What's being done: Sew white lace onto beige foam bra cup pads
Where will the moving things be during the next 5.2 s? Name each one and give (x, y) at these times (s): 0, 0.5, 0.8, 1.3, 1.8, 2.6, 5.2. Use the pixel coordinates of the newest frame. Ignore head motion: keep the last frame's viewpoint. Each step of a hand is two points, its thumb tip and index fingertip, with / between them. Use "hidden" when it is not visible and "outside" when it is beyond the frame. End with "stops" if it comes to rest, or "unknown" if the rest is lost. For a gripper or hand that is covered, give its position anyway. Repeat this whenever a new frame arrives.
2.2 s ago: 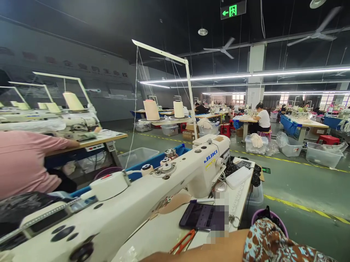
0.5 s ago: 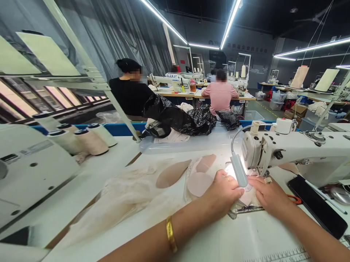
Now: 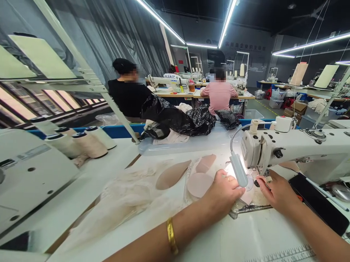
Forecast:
beige foam cup pad with white lace: (211, 186) (211, 185) (211, 186) (210, 185) (210, 180) (222, 177) hidden
left hand: (234, 193)/(242, 194) (233, 196)/(241, 196) (234, 195)/(241, 196) (236, 204)/(238, 207) (236, 186)/(235, 193) (239, 187)/(241, 195) (161, 260)/(183, 236)
right hand: (261, 180)/(257, 180) (260, 178)/(256, 179) (260, 180)/(256, 182) (256, 197)/(255, 205) (254, 191)/(248, 193) (255, 192)/(248, 193) outside

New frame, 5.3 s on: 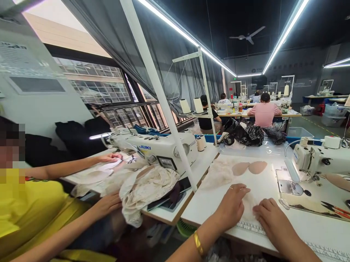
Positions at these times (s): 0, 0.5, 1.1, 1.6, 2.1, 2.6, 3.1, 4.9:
sheer white lace piece: (249, 206) (275, 212) (260, 218) (267, 225) (269, 205) (281, 221) (270, 219) hidden
orange thread snips: (335, 209) (335, 209) (337, 208) (280, 208) (331, 212) (345, 215) stops
left hand: (238, 204)/(250, 191) (232, 192)/(241, 174) (269, 205)/(271, 199) (283, 219)/(287, 214) (260, 198)/(260, 187) (274, 234)/(275, 235) (261, 201)/(261, 205) (257, 169)/(260, 168)
right hand: (260, 214)/(253, 213) (306, 228)/(299, 236) (330, 202)/(330, 209) (285, 208)/(283, 214) (323, 216)/(320, 206) (302, 217)/(296, 217) (286, 224)/(277, 210) unknown

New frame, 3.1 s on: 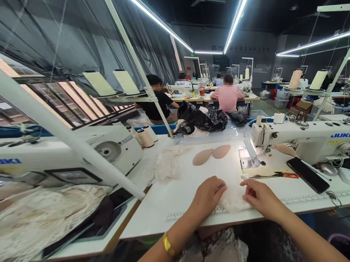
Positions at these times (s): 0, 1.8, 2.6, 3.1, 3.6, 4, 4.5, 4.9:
sheer white lace piece: (234, 199) hidden (241, 189) (238, 201) (233, 169) (243, 173) stops
beige foam cup pad: hidden (215, 151) (225, 186) (241, 194) (234, 173) (245, 173) (246, 172) (248, 172)
left hand: (224, 186)/(225, 189) (220, 155)/(224, 154) (229, 181)/(225, 183) (247, 211)/(248, 182) (232, 179)/(229, 183) (239, 174)/(239, 179) (239, 171)/(240, 177) (239, 170)/(241, 176)

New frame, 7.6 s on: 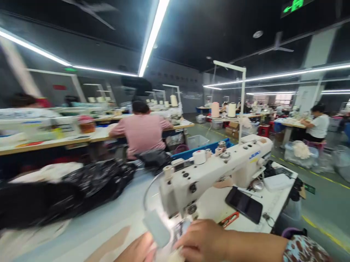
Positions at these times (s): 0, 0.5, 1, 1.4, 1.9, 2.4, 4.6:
sheer white lace piece: (170, 253) outside outside outside outside outside outside
beige foam cup pad: hidden hidden outside outside outside outside (190, 258)

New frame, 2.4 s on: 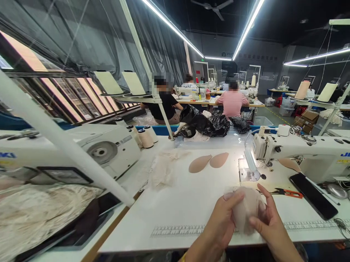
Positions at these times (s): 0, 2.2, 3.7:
sheer white lace piece: (246, 208) (252, 197) (251, 183)
beige foam cup pad: (246, 208) (253, 185) (251, 178)
right hand: (252, 216)/(257, 187) (264, 183)/(255, 183) (260, 180)/(256, 179)

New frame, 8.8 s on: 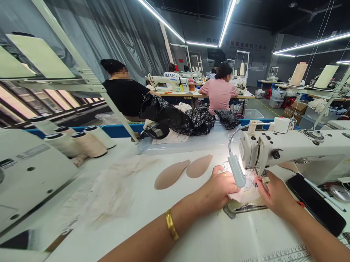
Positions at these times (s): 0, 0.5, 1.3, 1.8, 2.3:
sheer white lace piece: (243, 188) (242, 187) (237, 186) (235, 181) (227, 176)
beige foam cup pad: (244, 189) (243, 188) (240, 187) (238, 179) (235, 167)
left hand: (230, 194)/(233, 199) (228, 192)/(236, 197) (237, 204)/(236, 208) (237, 189)/(235, 194) (197, 204)/(199, 191)
right hand: (261, 182)/(255, 180) (261, 182)/(255, 181) (253, 196)/(251, 204) (253, 189)/(247, 190) (255, 189)/(251, 185)

